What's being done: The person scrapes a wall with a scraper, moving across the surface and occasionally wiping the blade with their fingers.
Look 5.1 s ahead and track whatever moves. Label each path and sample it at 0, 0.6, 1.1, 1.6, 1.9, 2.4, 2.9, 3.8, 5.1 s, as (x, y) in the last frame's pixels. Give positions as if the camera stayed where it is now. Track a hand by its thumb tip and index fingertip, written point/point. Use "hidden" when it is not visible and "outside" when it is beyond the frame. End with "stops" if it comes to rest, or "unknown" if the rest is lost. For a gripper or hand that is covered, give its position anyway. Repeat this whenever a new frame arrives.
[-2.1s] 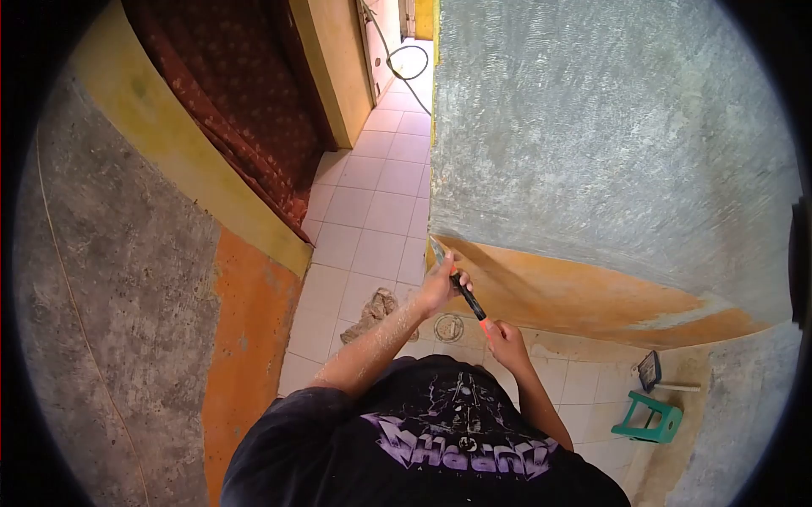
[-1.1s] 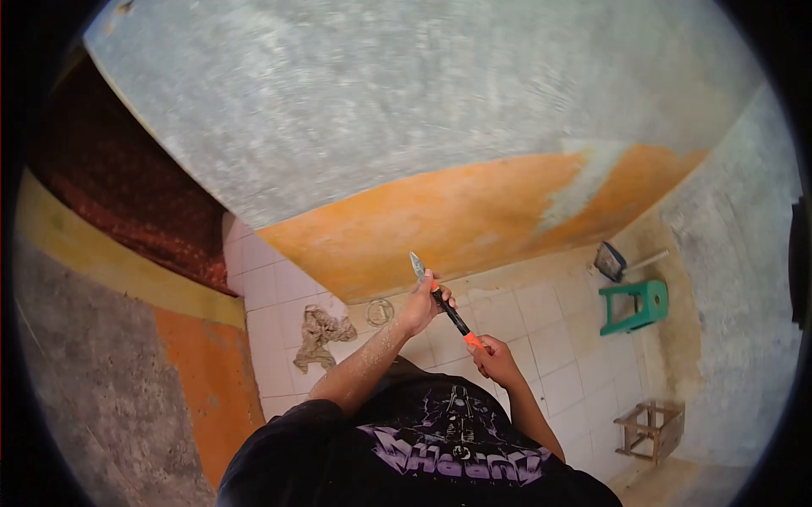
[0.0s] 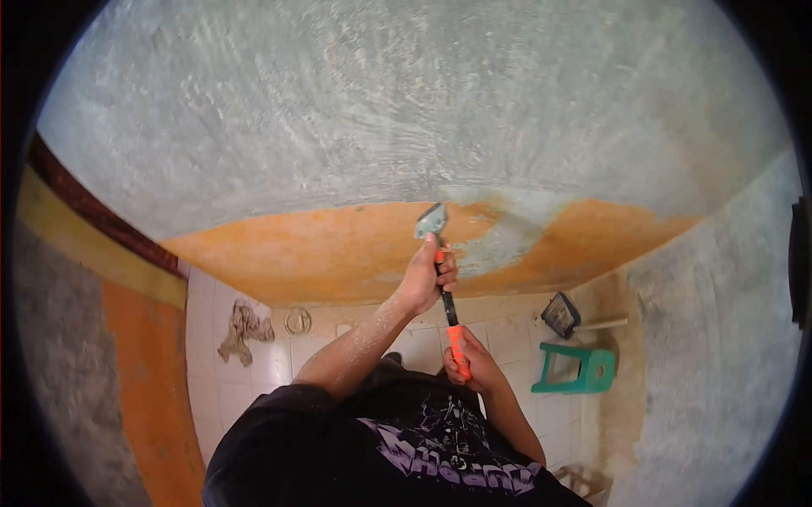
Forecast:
long scraper with black and orange handle: (445, 293) (504, 255) (501, 245) (500, 242) (493, 244) (478, 250) (474, 252) (453, 251) (445, 251)
left hand: (428, 232)/(448, 248) (471, 212)/(494, 218) (467, 209)/(491, 214) (464, 210)/(489, 210) (455, 210)/(481, 211) (436, 210)/(463, 213) (436, 210)/(462, 217) (416, 210)/(442, 216) (406, 209)/(435, 216)
right hand: (463, 334)/(448, 337) (527, 276)/(522, 298) (527, 265)/(527, 286) (526, 264)/(528, 284) (521, 266)/(523, 286) (507, 270)/(505, 291) (501, 277)/(500, 297) (485, 276)/(481, 297) (479, 277)/(476, 300)

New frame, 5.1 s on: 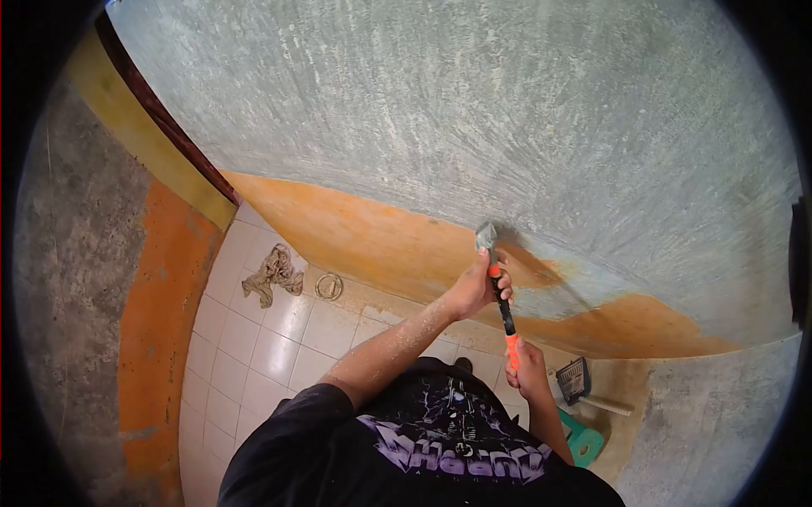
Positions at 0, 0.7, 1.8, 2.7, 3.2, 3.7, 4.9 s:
long scraper with black and orange handle: (501, 299) (506, 303) (505, 296) (497, 291) (495, 287) (496, 288) (480, 283)
left hand: (481, 245)/(506, 262) (491, 247)/(511, 265) (480, 244)/(506, 257) (469, 243)/(498, 257) (465, 239)/(494, 253) (462, 237)/(493, 251) (445, 233)/(478, 248)
right hand: (522, 336)/(509, 355) (515, 349)/(510, 356) (519, 339)/(519, 344) (514, 336)/(515, 339) (517, 335)/(518, 340) (514, 331)/(516, 340) (501, 329)/(500, 338)

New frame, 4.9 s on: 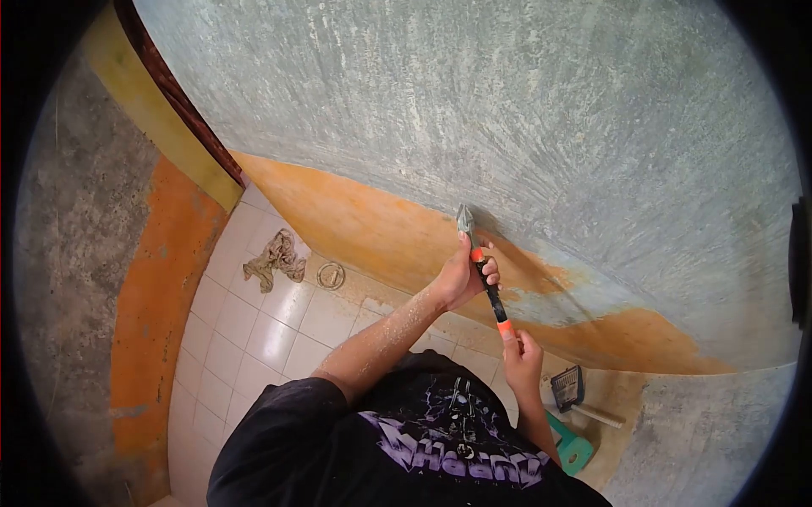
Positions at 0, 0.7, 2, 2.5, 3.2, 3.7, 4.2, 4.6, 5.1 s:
long scraper with black and orange handle: (490, 285) (480, 282) (433, 261) (384, 238) (451, 294) (514, 310) (517, 304) (510, 304) (507, 304)
left hand: (460, 232)/(491, 250) (450, 228)/(481, 245) (397, 205)/(435, 223) (349, 191)/(385, 204) (442, 230)/(465, 261) (502, 252)/(520, 281) (503, 248)/(522, 274) (497, 249)/(519, 273) (496, 249)/(515, 272)
right hand: (507, 333)/(505, 342) (496, 328)/(495, 338) (453, 308)/(457, 317) (405, 282)/(413, 292) (464, 342)/(449, 341) (521, 355)/(511, 356) (529, 347)/(519, 349) (522, 348)/(512, 350) (519, 345)/(506, 348)

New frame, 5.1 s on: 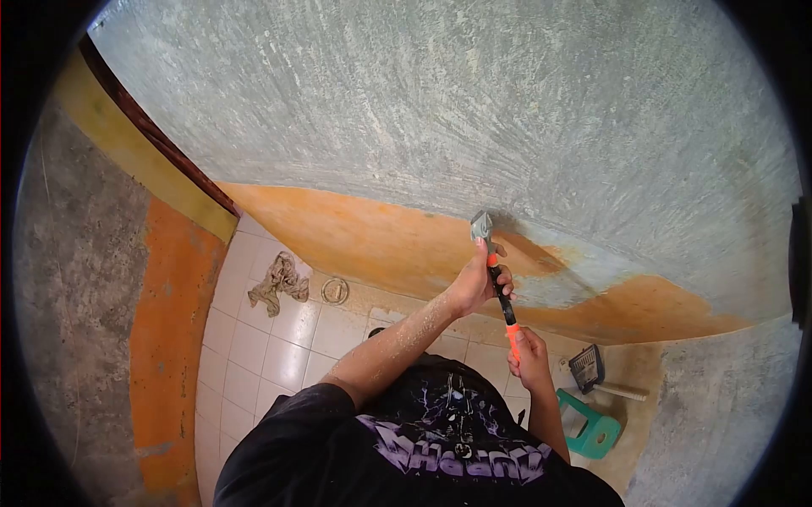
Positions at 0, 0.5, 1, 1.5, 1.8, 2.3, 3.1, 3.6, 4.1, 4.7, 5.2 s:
left hand: (479, 236)/(504, 257) (477, 237)/(504, 256) (483, 239)/(509, 258) (483, 238)/(511, 258) (458, 229)/(489, 246) (467, 232)/(496, 251) (475, 233)/(504, 255) (475, 232)/(503, 254) (476, 233)/(505, 256) (466, 231)/(496, 252) (480, 235)/(507, 258)

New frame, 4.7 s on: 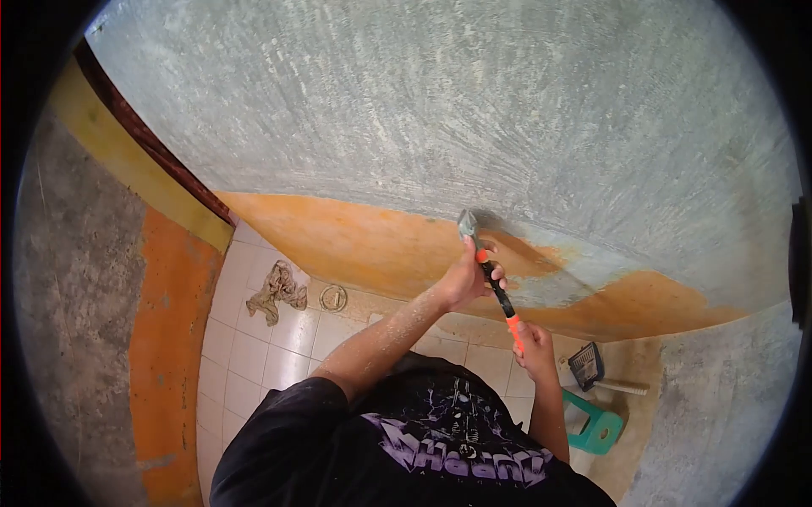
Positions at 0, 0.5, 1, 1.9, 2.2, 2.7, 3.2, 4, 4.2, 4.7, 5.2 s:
long scraper with black and orange handle: (496, 286) (505, 291) (492, 285) (456, 271) (433, 267) (397, 258) (409, 268) (405, 269) (409, 270) (397, 268) (394, 268)
left hand: (468, 234)/(498, 254) (482, 238)/(508, 260) (461, 233)/(491, 253) (416, 224)/(450, 238) (391, 220)/(426, 230) (357, 216)/(391, 225) (378, 219)/(409, 236) (375, 218)/(407, 236) (377, 218)/(410, 238) (369, 217)/(398, 237) (364, 215)/(394, 236)
right hand: (522, 323)/(513, 333) (527, 328)/(518, 339) (516, 324)/(509, 336) (485, 305)/(482, 317) (463, 297)/(461, 311) (429, 291)/(429, 305) (436, 307)/(432, 319) (430, 309)/(425, 321) (433, 309)/(428, 321) (422, 308)/(416, 320) (418, 308)/(415, 319)

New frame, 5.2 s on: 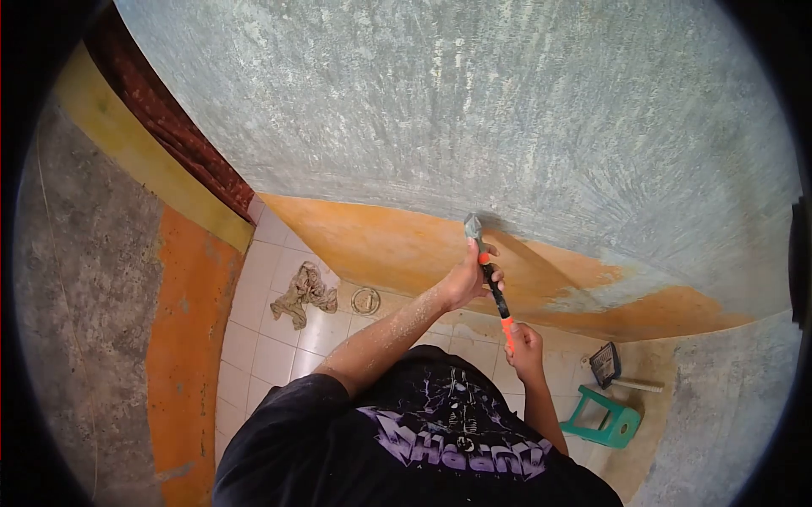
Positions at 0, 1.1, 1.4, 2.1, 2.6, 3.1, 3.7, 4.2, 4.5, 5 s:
long scraper with black and orange handle: (495, 288) (455, 276) (436, 272) (433, 271) (425, 268) (395, 261) (386, 259) (356, 252) (384, 278) (380, 266)
left hand: (471, 236)/(498, 257) (423, 225)/(454, 244) (405, 222)/(436, 242) (403, 220)/(434, 241) (393, 218)/(425, 238) (359, 216)/(392, 230) (350, 215)/(383, 228) (320, 214)/(351, 221) (353, 237)/(379, 250) (350, 225)/(372, 241)
right hand: (514, 325)/(507, 334) (478, 315)/(473, 323) (461, 309)/(458, 321) (459, 309)/(454, 321) (451, 306)/(449, 320) (422, 297)/(421, 310) (413, 291)/(414, 304) (378, 288)/(383, 297) (404, 315)/(404, 322) (406, 298)/(405, 311)

